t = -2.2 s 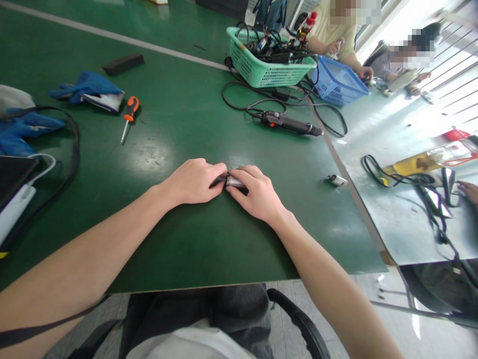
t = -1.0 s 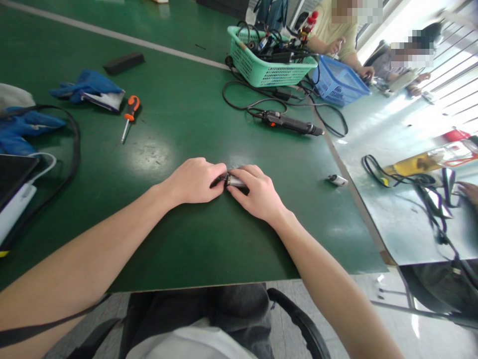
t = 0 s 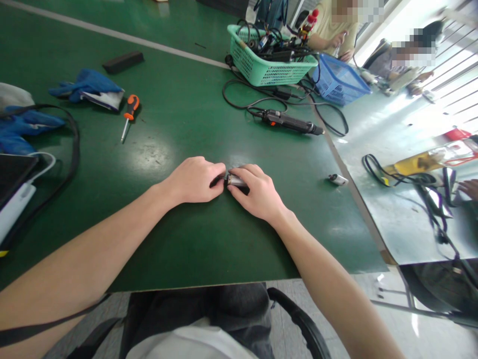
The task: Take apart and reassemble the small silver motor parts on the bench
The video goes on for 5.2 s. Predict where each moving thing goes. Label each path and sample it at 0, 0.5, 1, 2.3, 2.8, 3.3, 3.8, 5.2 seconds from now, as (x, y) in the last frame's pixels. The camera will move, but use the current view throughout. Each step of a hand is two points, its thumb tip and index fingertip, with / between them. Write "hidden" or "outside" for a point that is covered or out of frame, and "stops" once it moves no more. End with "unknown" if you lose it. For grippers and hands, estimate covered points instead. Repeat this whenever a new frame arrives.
silver motor with brass-colored end: (237, 179) (237, 180) (236, 181) hidden hidden (226, 154) (230, 156) (231, 156)
small silver motor with dark slot: (338, 179) (338, 179) (338, 179) hidden (199, 153) (220, 162) (229, 173) (234, 179)
left hand: (222, 182)/(218, 182) (223, 182)/(219, 181) (225, 181)/(220, 177) (214, 175)/(218, 172) (203, 160)/(207, 155) (210, 169)/(224, 152) (212, 169)/(225, 150) (223, 183)/(219, 183)
right hand: (232, 186)/(227, 174) (232, 186)/(227, 174) (237, 187)/(223, 177) (284, 164)/(278, 154) (214, 166)/(207, 146) (230, 172)/(226, 167) (232, 183)/(228, 175) (229, 187)/(226, 178)

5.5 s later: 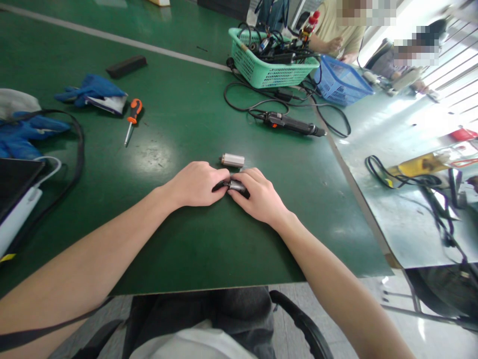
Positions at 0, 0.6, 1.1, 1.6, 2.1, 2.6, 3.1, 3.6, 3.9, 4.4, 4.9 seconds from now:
small silver motor with dark slot: (237, 185) (237, 186) (237, 186) (237, 186) (238, 186) (239, 185) (240, 184) (240, 184) (240, 185) (238, 187) (312, 175)
right hand: (232, 191)/(229, 183) (233, 191)/(229, 182) (233, 191)/(228, 183) (233, 190)/(229, 182) (234, 191)/(229, 182) (235, 190)/(230, 181) (236, 189)/(231, 181) (236, 190)/(231, 181) (236, 190)/(230, 181) (237, 192)/(225, 182) (312, 177)/(304, 170)

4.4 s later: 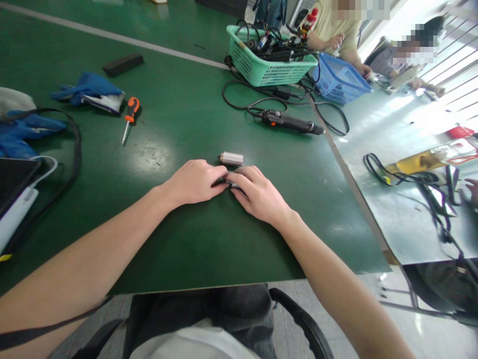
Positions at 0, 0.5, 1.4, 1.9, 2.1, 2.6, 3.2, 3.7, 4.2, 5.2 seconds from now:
silver motor with brass-colored end: (232, 159) (232, 159) (228, 159) (236, 176) stops
small silver motor with dark slot: (236, 184) (310, 172) (335, 178) stops
left hand: (226, 184)/(219, 182) (225, 183)/(217, 181) (220, 180)/(215, 183) (218, 180)/(221, 170) (221, 180)/(222, 175) stops
right hand: (235, 189)/(223, 180) (311, 174)/(302, 168) (231, 168)/(230, 148) (234, 181)/(228, 172) (235, 182)/(228, 170) (232, 183)/(228, 172) stops

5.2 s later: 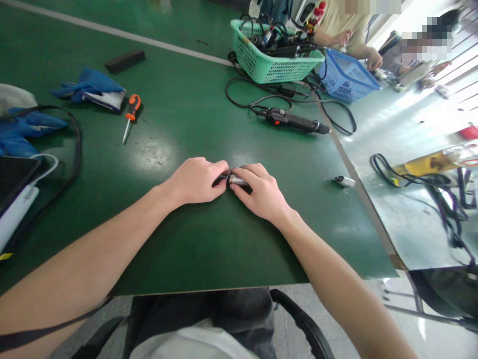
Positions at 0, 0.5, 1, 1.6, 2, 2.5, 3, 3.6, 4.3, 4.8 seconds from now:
silver motor with brass-colored end: (239, 179) (239, 180) (239, 180) (241, 179) (240, 179) (241, 179) (239, 180) (323, 153) hidden hidden
left hand: (224, 179)/(221, 177) (224, 178)/(220, 179) (223, 179)/(220, 178) (224, 180)/(220, 180) (224, 179)/(220, 180) (225, 180)/(221, 181) (227, 179)/(222, 177) (227, 178)/(219, 177) (216, 175)/(220, 171) (210, 162)/(212, 158)
right hand: (234, 186)/(229, 173) (234, 185)/(230, 173) (234, 186)/(229, 174) (236, 185)/(231, 173) (235, 185)/(231, 173) (236, 185)/(232, 172) (237, 187)/(228, 174) (321, 155)/(317, 149) (275, 164)/(265, 158) (225, 154)/(213, 143)

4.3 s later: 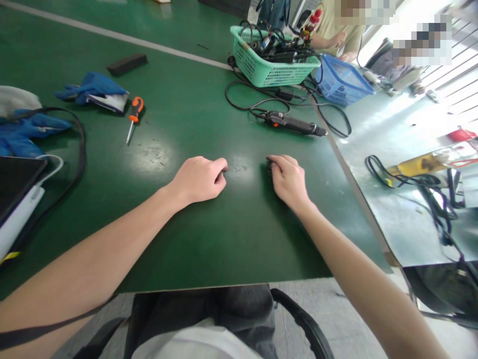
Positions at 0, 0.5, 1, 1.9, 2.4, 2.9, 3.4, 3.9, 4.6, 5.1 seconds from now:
silver motor with brass-colored end: hidden hidden (237, 158) (237, 158) (236, 150) (235, 144) stops
small silver motor with dark slot: hidden hidden (238, 169) (244, 178) (244, 178) (242, 175) (241, 175) (239, 174) (246, 178) (246, 178)
left hand: (219, 175)/(223, 172) (213, 163)/(215, 160) (222, 172)/(232, 158) (222, 176)/(236, 157) (228, 182)/(225, 179) stops
right hand: (275, 165)/(265, 159) (228, 155)/(217, 145) (235, 175)/(230, 169) (238, 184)/(231, 177) (238, 185)/(232, 175) (239, 149)/(233, 140) (238, 151)/(234, 137) (235, 185)/(229, 172) (236, 185)/(231, 176) (236, 185)/(231, 176)

